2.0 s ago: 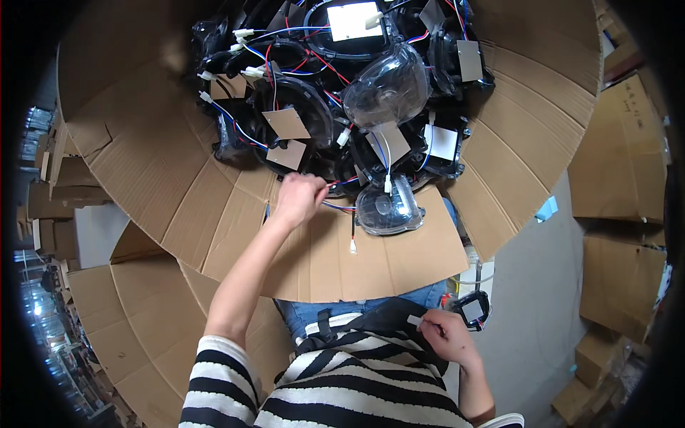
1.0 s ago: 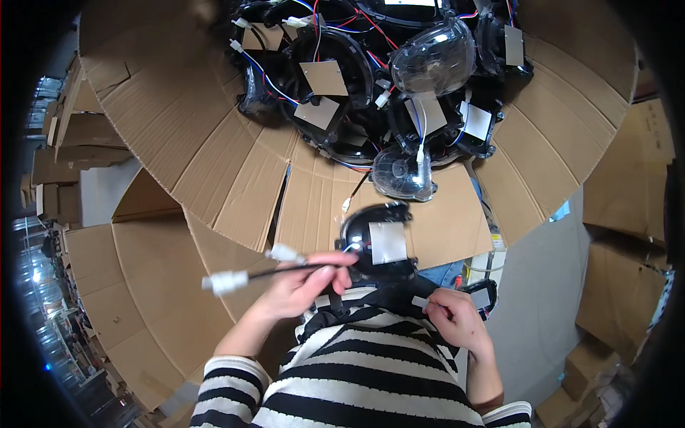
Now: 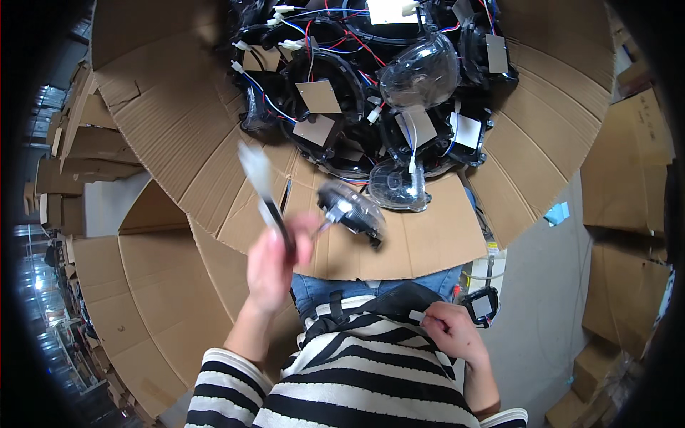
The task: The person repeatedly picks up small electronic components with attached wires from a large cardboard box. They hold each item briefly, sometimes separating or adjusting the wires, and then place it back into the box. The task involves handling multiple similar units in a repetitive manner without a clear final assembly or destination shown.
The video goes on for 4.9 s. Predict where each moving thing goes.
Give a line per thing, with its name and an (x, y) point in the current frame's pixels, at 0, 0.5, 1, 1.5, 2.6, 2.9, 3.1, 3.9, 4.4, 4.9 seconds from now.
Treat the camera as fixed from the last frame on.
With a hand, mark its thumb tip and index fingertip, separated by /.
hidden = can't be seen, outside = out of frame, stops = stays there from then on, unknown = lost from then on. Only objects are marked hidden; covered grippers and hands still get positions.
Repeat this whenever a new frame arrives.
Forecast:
black headlamp with clear lens and wires: (351, 212) (345, 263) (349, 256) (348, 254) (352, 253) (353, 249) (356, 250) (353, 235) stops
white test connector with cable: (416, 316) (373, 335) (359, 331) (387, 324) (366, 329) (364, 330) (373, 320) (392, 328) (386, 327) (397, 318)
left hand: (276, 233)/(316, 220) (332, 338)/(337, 345) (337, 330)/(330, 340) (336, 323)/(352, 323) (341, 342)/(341, 353) (347, 340)/(340, 343) (349, 328)/(351, 336) (332, 304)/(336, 317) (331, 312)/(326, 326) (327, 311)/(327, 318)
right hand: (427, 323)/(426, 322) (384, 339)/(385, 337) (370, 338)/(376, 335) (403, 326)/(403, 325) (381, 333)/(384, 333) (380, 334)/(385, 334) (393, 320)/(395, 319) (406, 329)/(407, 327) (401, 329)/(403, 327) (415, 320)/(415, 320)

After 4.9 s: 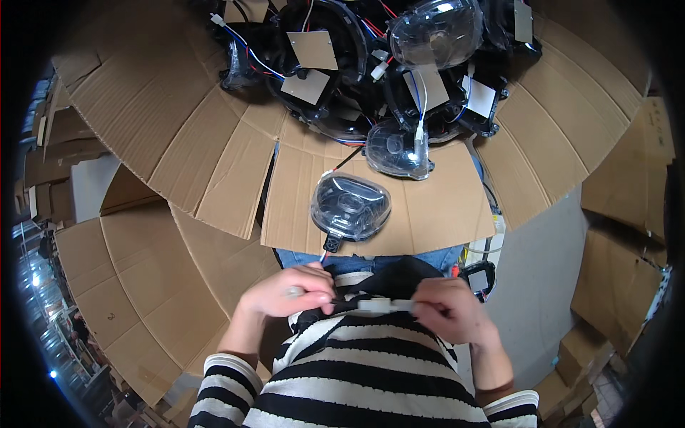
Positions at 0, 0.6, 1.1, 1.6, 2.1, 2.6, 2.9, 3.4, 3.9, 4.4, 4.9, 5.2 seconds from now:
black headlamp with clear lens and wires: (350, 208) (179, 247) hidden hidden hidden hidden hidden hidden hidden hidden hidden hidden
black headlamp with clear lens and wires: (306, 88) (306, 88) (306, 88) (300, 100) (308, 166) (328, 188) (342, 197) (348, 193) (345, 187) (348, 197) (351, 197) (340, 203)
white test connector with cable: (402, 306) (408, 303) (409, 298) (405, 298) (393, 306) (395, 306) (398, 305) (390, 293) (409, 277) (423, 307) (418, 288) (441, 279)
left hand: (324, 299)/(324, 305) (137, 245)/(144, 244) (256, 106)/(263, 103) (275, 97)/(269, 96) (333, 199)/(337, 181) (348, 272)/(361, 261) (352, 286)/(369, 279) (348, 272)/(363, 254) (355, 264)/(372, 243) (359, 282)/(385, 259) (354, 281)/(379, 260) (324, 288)/(343, 254)
right hand: (422, 309)/(422, 309) (423, 307)/(422, 306) (423, 302)/(423, 302) (420, 303)/(418, 305) (408, 309)/(408, 309) (410, 311)/(411, 311) (408, 309)/(409, 312) (399, 294)/(393, 306) (417, 271)/(412, 281) (435, 310)/(436, 312) (436, 297)/(438, 298) (457, 286)/(457, 296)

